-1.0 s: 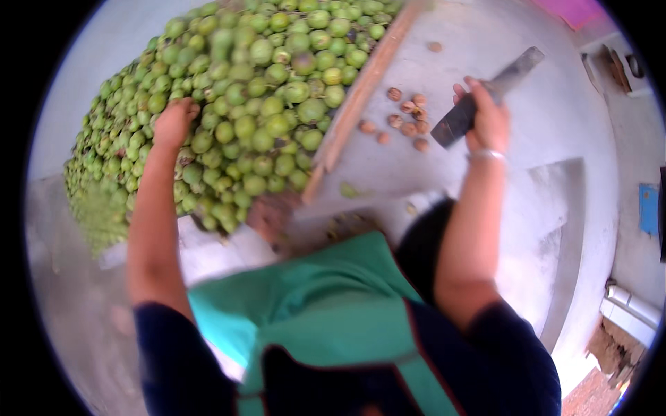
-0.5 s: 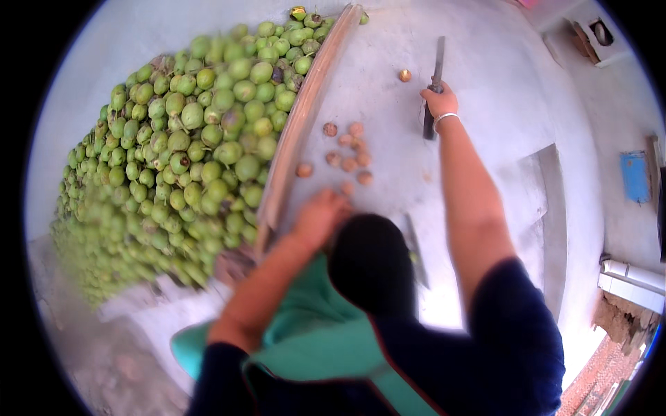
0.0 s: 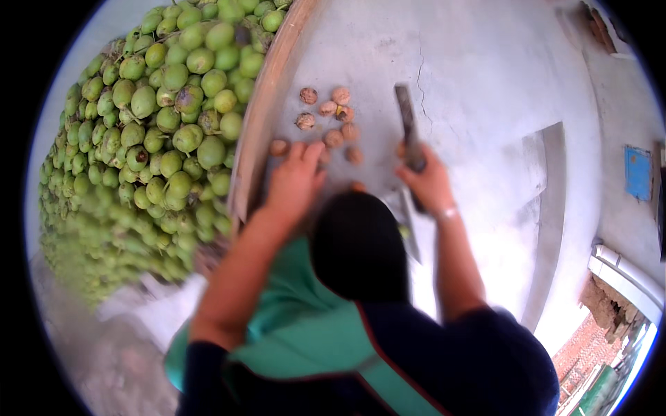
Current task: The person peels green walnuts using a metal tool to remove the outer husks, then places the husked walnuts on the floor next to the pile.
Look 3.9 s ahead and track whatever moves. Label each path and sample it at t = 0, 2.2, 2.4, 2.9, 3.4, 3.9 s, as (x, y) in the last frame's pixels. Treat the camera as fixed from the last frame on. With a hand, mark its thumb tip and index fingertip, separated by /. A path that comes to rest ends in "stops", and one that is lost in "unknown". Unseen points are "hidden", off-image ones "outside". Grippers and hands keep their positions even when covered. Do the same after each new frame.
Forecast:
metal knife with dark handle: (411, 144) outside outside outside outside (215, 103)
left hand: (323, 172)/(321, 147) (330, 344)/(310, 359) (281, 354)/(238, 379) (256, 337)/(201, 336) (127, 171)/(116, 158) (90, 108)/(83, 103)
right hand: (394, 166)/(406, 142) outside outside outside outside (205, 136)/(208, 105)

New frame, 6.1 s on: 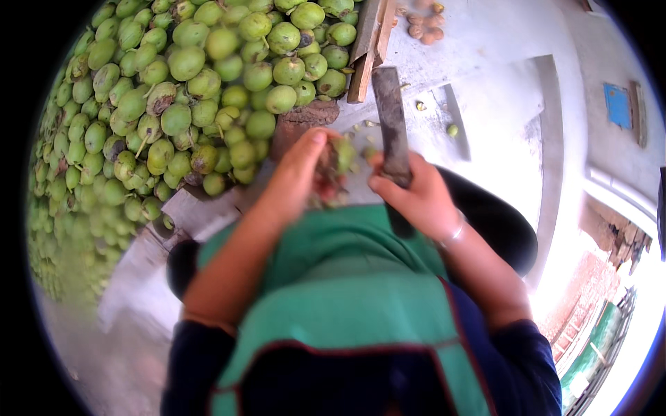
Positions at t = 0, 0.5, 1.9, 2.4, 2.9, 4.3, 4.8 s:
metal knife with dark handle: (393, 149) (337, 207) (343, 183) (327, 189) (320, 199) (329, 168) (355, 175)
green walnut: (341, 155) (328, 187) (329, 185) (325, 173) (323, 185) (337, 209) (314, 183)
left hand: (316, 129)/(338, 144) (311, 162)/(334, 186) (312, 169)/(328, 168) (305, 159)/(330, 166) (306, 164)/(330, 176) (331, 181)/(345, 205) (302, 154)/(317, 171)
right hand: (375, 184)/(379, 166) (349, 215)/(348, 203) (336, 209)/(344, 200) (343, 202)/(350, 193) (335, 207)/(339, 195) (338, 194)/(343, 182) (331, 194)/(333, 178)

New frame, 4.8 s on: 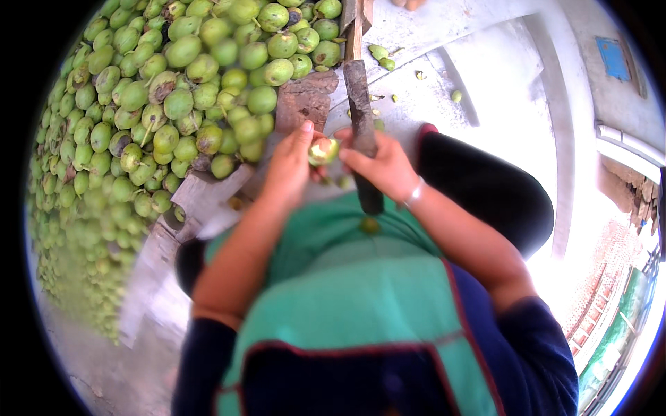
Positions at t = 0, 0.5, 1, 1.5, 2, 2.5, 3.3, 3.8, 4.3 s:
metal knife with dark handle: (362, 135) (363, 135) (333, 146) (344, 147) (333, 152) (321, 148) (340, 138) (330, 142) (329, 140)
green walnut: (323, 151) (322, 141) (313, 136) (318, 141) (317, 136) (320, 143) stops
left hand: (306, 122)/(324, 140) (333, 149)/(331, 123) (321, 144)/(319, 125) (338, 153)/(324, 122) (330, 157)/(321, 126) (332, 157)/(329, 142) (333, 167)/(330, 140) (332, 159)/(327, 133) (331, 153)/(323, 133)
right hand: (340, 156)/(341, 143) (344, 147)/(346, 136) (341, 167)/(349, 158) (341, 163)/(350, 154) (344, 158)/(351, 146) (345, 162)/(352, 149) (346, 152)/(355, 143) (341, 166)/(347, 156) (335, 169)/(344, 160)

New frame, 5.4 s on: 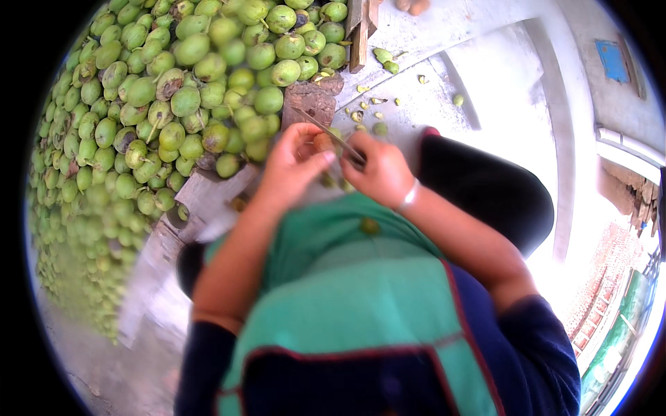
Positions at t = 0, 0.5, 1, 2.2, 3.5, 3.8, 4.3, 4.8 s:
metal knife with dark handle: (335, 139) (326, 150) (332, 147) outside outside outside outside (318, 19)
green walnut: (325, 144) (331, 144) (338, 148) outside hidden hidden hidden hidden
left hand: (325, 148)/(324, 130) (324, 147)/(327, 137) (332, 150)/(343, 148) (316, 107)/(305, 93) (281, 72)/(270, 71) (190, 28)/(179, 30) (192, 19)/(172, 25) (280, 73)/(280, 25)
right hand: (344, 162)/(352, 153) (348, 163)/(356, 150) (355, 161)/(361, 147) outside (353, 0)/outside outside outside (310, 24)/(291, 39)

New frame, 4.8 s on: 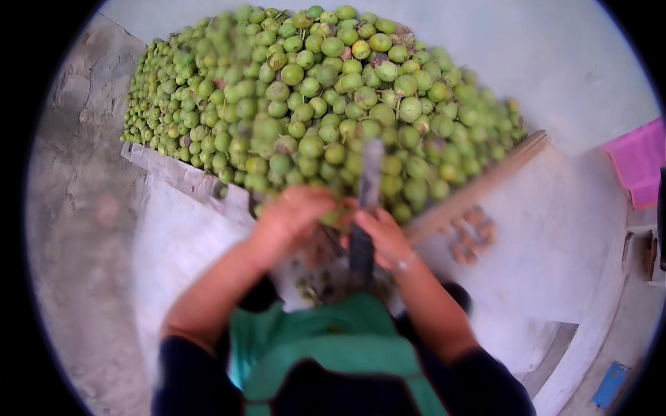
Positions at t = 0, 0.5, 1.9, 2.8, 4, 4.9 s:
metal knife with dark handle: (366, 213) (324, 247) (309, 284) (324, 254) (306, 261) (313, 243)
green walnut: (332, 215) (307, 262) (287, 275) (300, 268) (295, 266) (288, 266)
left hand: (311, 220)/(332, 202) (296, 255)/(303, 259) (272, 254)/(292, 270) (290, 260)/(295, 256) (294, 282)/(290, 245) (287, 276)/(288, 251)
right hand: (353, 214)/(345, 207) (311, 279)/(305, 253) (303, 288)/(307, 281) (306, 274)/(307, 259) (308, 281)/(311, 274) (310, 274)/(315, 263)

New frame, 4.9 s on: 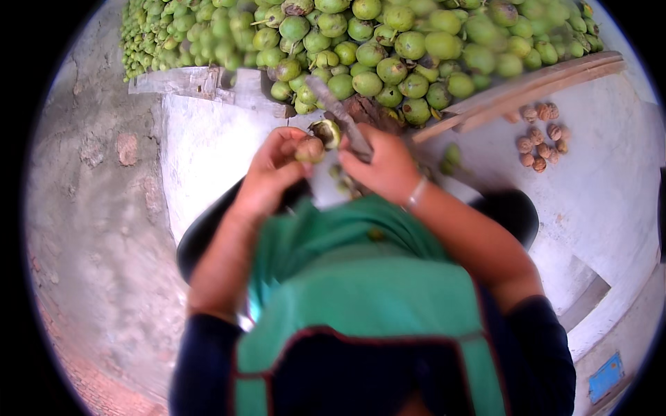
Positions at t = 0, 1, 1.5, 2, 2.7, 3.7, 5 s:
metal knife with dark handle: (342, 120) (528, 66) (570, 128) (581, 124) (599, 131) (571, 119) (345, 97)
green walnut: (309, 151) (492, 50) hidden hidden hidden hidden hidden
left hand: (308, 164)/(310, 132) (326, 192)/(337, 167) (335, 130)/(346, 108) outside unknown
right hand: (339, 160)/(346, 145) (508, 64)/(505, 52) (571, 106)/(576, 111) (582, 108)/(586, 110) (598, 109)/(598, 109) (564, 106)/(567, 108) (344, 138)/(346, 121)

